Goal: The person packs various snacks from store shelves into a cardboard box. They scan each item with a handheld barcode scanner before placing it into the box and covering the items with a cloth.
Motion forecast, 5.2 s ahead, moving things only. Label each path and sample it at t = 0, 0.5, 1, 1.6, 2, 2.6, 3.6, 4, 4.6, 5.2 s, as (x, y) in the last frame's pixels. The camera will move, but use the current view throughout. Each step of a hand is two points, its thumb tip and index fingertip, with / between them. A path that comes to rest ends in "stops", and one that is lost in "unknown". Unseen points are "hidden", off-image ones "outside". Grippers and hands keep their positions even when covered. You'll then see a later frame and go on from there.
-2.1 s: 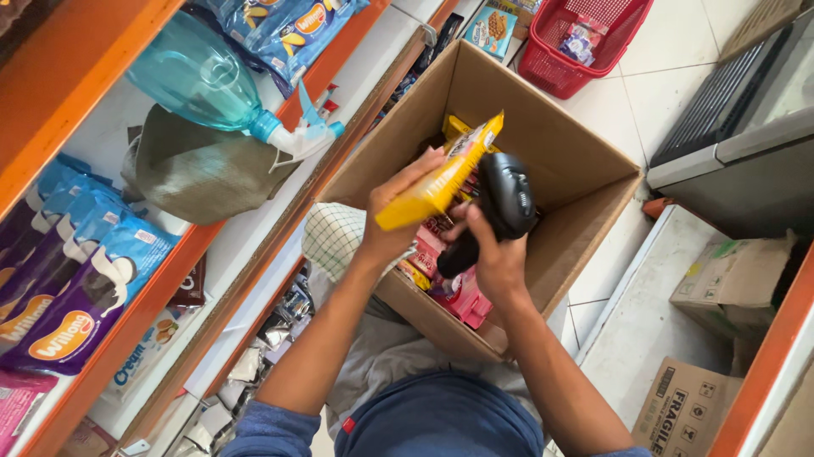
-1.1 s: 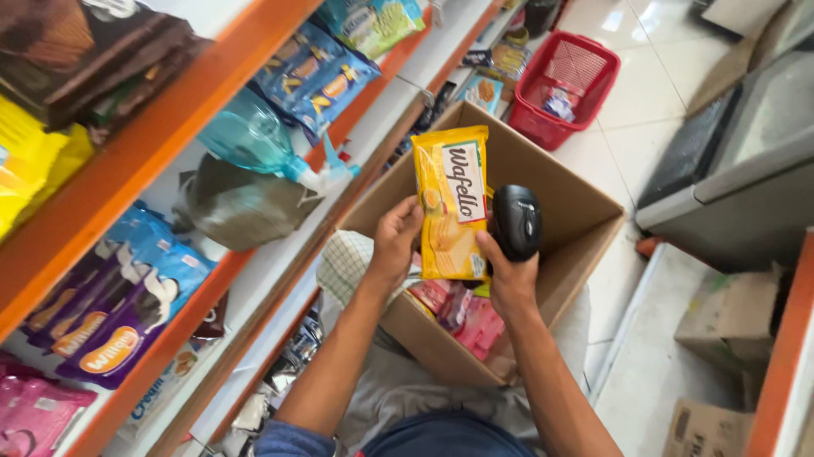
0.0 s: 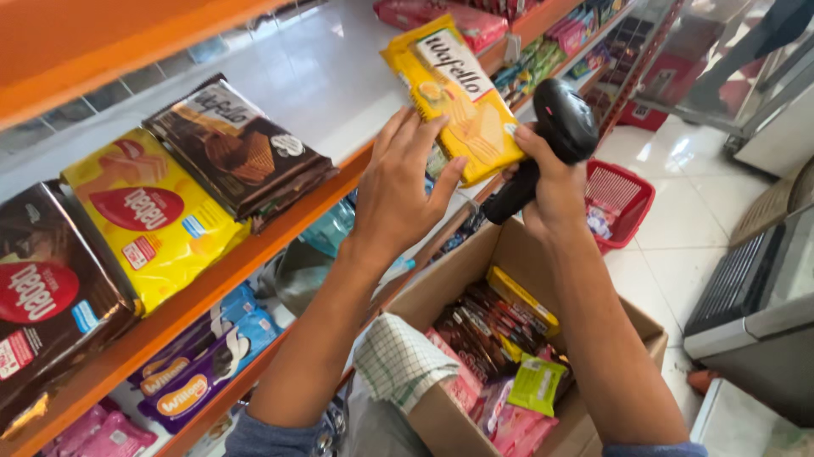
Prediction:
black handheld barcode scanner: (556, 133) (523, 83) (509, 73) (549, 221) (519, 284) (471, 332) hidden hidden hidden hidden
yellow Wafello wafer pack: (454, 102) (427, 58) (415, 51) hidden hidden hidden hidden hidden hidden hidden
left hand: (461, 160)/(441, 113) (462, 134)/(429, 74) (466, 140)/(434, 72) (505, 237)/(511, 231) (475, 339)/(470, 333) (468, 332)/(460, 328) stops
right hand: (523, 133)/(529, 125) (480, 80)/(499, 78) (467, 68)/(482, 77) (524, 224)/(532, 216) (509, 301)/(520, 286) (471, 360)/(486, 344) (440, 385)/(450, 372) (443, 383)/(445, 374) (434, 367)/(431, 344) (425, 370)/(424, 351)

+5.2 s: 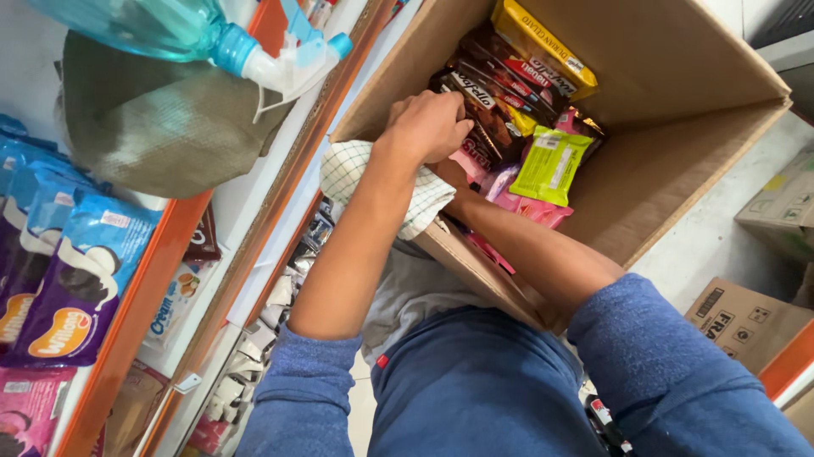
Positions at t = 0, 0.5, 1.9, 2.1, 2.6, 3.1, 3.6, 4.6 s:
black handheld barcode scanner: hidden (470, 115) (669, 64) (630, 71) (627, 78) (667, 79) (587, 99) (536, 205)
yellow Nabati wafer pack: hidden (483, 177) (575, 68) (545, 124) (544, 156) (553, 129) (459, 147) (389, 164)
green and white checkered cloth: (384, 184) (384, 184) (543, 185) (506, 157) (472, 148) (334, 210) (383, 258) (450, 250)
left hand: (468, 125)/(453, 118) (489, 71)/(474, 73) (589, 261)/(597, 202) (523, 170)/(497, 117) (519, 159)/(469, 82) (367, 202)/(354, 135) (433, 232)/(381, 163) (431, 178)/(412, 144)
right hand: (410, 170)/(404, 147) (466, 149)/(470, 109) (624, 102)/(609, 66) (579, 121)/(586, 60) (556, 144)/(572, 56) (599, 132)/(603, 57) (490, 170)/(515, 111) (493, 240)/(496, 217)

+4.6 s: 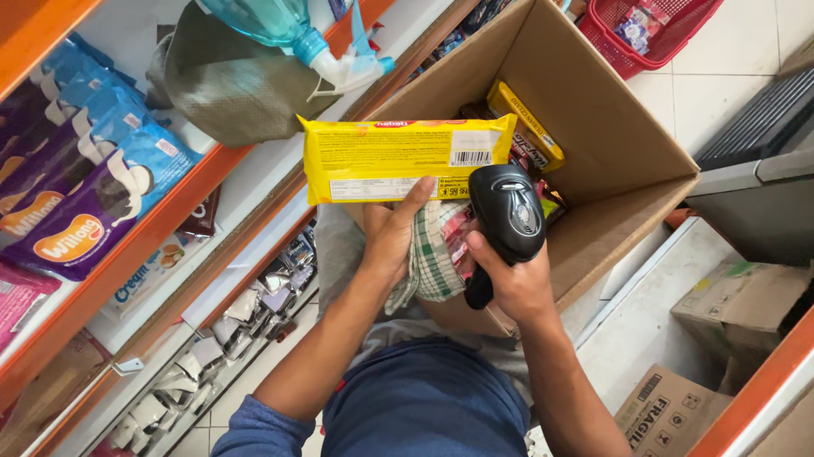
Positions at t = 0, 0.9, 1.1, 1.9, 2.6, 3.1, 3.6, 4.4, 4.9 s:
black handheld barcode scanner: (504, 220) (520, 141) (520, 45) hidden outside (354, 64) (552, 69) (458, 203) (477, 204)
yellow Nabati wafer pack: (404, 160) (398, 197) (336, 122) hidden hidden hidden hidden hidden hidden
brown Wafello wafer pack: (471, 146) (471, 146) (471, 146) (471, 146) (471, 146) (471, 146) (471, 146) (471, 146) (489, 142)
green and white checkered cloth: (430, 254) (306, 131) (165, 163) outside outside outside (406, 137) (401, 197) (409, 198)
left hand: (430, 183)/(421, 162) (393, 192)/(367, 171) (310, 217)/(226, 179) outside outside (116, 217)/(51, 221) (446, 121)/(448, 89) (445, 159)/(438, 160) (455, 166)/(465, 168)
right hand: (468, 240)/(473, 226) (465, 198)/(483, 112) (417, 138)/outside unknown

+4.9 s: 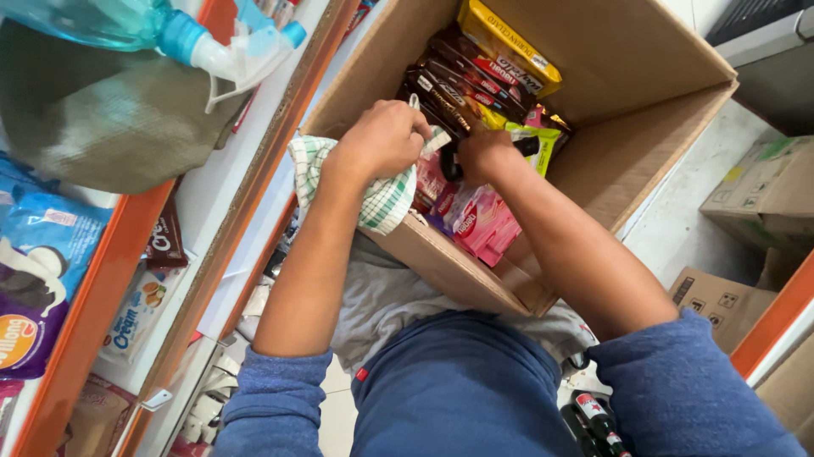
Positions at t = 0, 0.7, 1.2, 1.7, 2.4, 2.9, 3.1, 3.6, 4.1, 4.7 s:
black handheld barcode scanner: (455, 160) (468, 122) (562, 146) (585, 153) (581, 124) (601, 115) (660, 107) (603, 120) (539, 166) (538, 158)
brown Wafello wafer pack: (445, 102) (442, 94) (466, 151) (486, 147) (432, 85) (450, 91) (454, 84) (456, 116) (426, 108) (437, 122)
green and white checkered cloth: (371, 187) (367, 187) (373, 125) (386, 116) (431, 193) (418, 188) (417, 188) (449, 217) (440, 203) (441, 214)
left hand: (414, 137)/(427, 135) (414, 126)/(419, 117) (413, 80)/(420, 46) (451, 110)/(440, 51) (448, 126)/(453, 89) (418, 99)/(420, 79) (416, 104)/(413, 81) (477, 151)/(477, 129) (456, 142)/(452, 118) (468, 147)/(465, 138)
right hand: (473, 179)/(468, 154) (488, 150)/(502, 137) (539, 200)/(526, 154) (557, 202)/(550, 162) (526, 172)/(533, 114) (539, 148)/(555, 98) (588, 118)/(605, 62) (544, 129)/(569, 102) (492, 185)/(499, 175) (487, 173)/(494, 164)

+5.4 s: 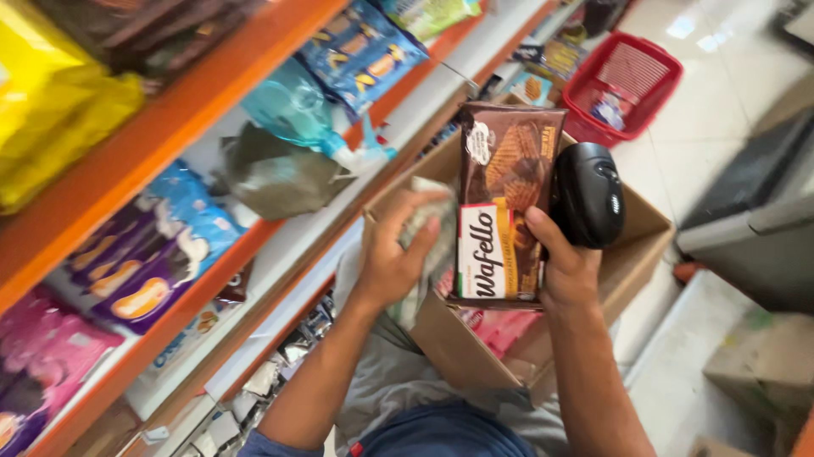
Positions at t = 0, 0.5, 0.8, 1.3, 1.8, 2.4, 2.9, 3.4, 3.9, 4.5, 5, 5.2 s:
black handheld barcode scanner: (586, 196) (501, 176) (469, 73) outside outside outside outside outside (503, 158) (497, 202) (463, 257) (458, 266)
brown Wafello wafer pack: (505, 206) (383, 135) (310, 45) outside outside outside outside outside outside hidden hidden hidden
green and white checkered cloth: (424, 248) (331, 299) (239, 225) (147, 210) (173, 203) (226, 198) (215, 218) (221, 205) (403, 239) (405, 278) stops
left hand: (439, 221)/(441, 191) (372, 234)/(366, 199) (270, 238)/(195, 132) (169, 191)/(71, 105) (192, 173)/(92, 74) (238, 156)/(82, 35) (246, 171)/(135, 75) (241, 168)/(131, 62) (416, 205)/(416, 184) (451, 260)/(438, 251) (438, 259)/(433, 252) (442, 255)/(437, 253)
right hand: (529, 214)/(545, 179) (441, 222)/(460, 149) (402, 138)/(424, 42) (259, 21)/outside (291, 21)/outside outside (236, 16)/outside outside (442, 166)/(445, 149) (491, 222)/(502, 211) (476, 279)/(481, 270) (464, 289)/(470, 276)

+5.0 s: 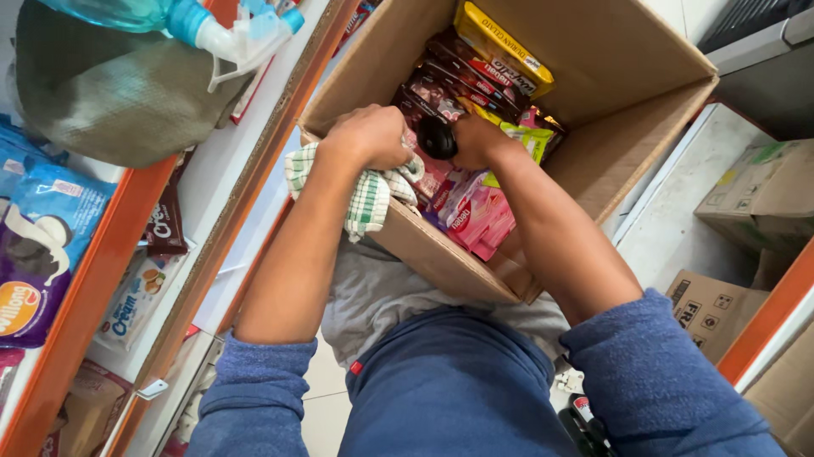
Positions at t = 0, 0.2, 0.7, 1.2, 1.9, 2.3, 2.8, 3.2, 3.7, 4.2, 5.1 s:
black handheld barcode scanner: (435, 137) (431, 149) hidden hidden (460, 61) (583, 53) (541, 80) (551, 80) (539, 84) (473, 155) (478, 159)
pink Tango wafer pack: (429, 178) (429, 178) (437, 182) (435, 198) (440, 73) (503, 72) (441, 104) (453, 144) (446, 128) (422, 107) (437, 120)
green and white checkered cloth: (362, 190) (362, 189) (362, 191) (363, 195) (368, 173) (379, 139) (365, 185) (363, 200) (365, 195) (363, 194) (370, 197)
left hand: (400, 157)/(392, 148) (403, 151)/(397, 147) (403, 151)/(398, 152) (408, 149)/(400, 155) (428, 120)/(410, 120) (416, 58)/(414, 44) (444, 81)/(442, 70) (459, 121)/(453, 86) (438, 93)/(429, 91) (413, 82)/(409, 84) (437, 105)/(429, 103)
right hand: (456, 161)/(459, 148) (443, 177)/(448, 158) (423, 164)/(432, 155) (412, 155)/(416, 157) (475, 103)/(473, 91) (551, 107)/(544, 44) (502, 135)/(503, 94) (494, 118)/(507, 100) (493, 114)/(508, 93) (492, 172)/(488, 142) (502, 178)/(489, 140)

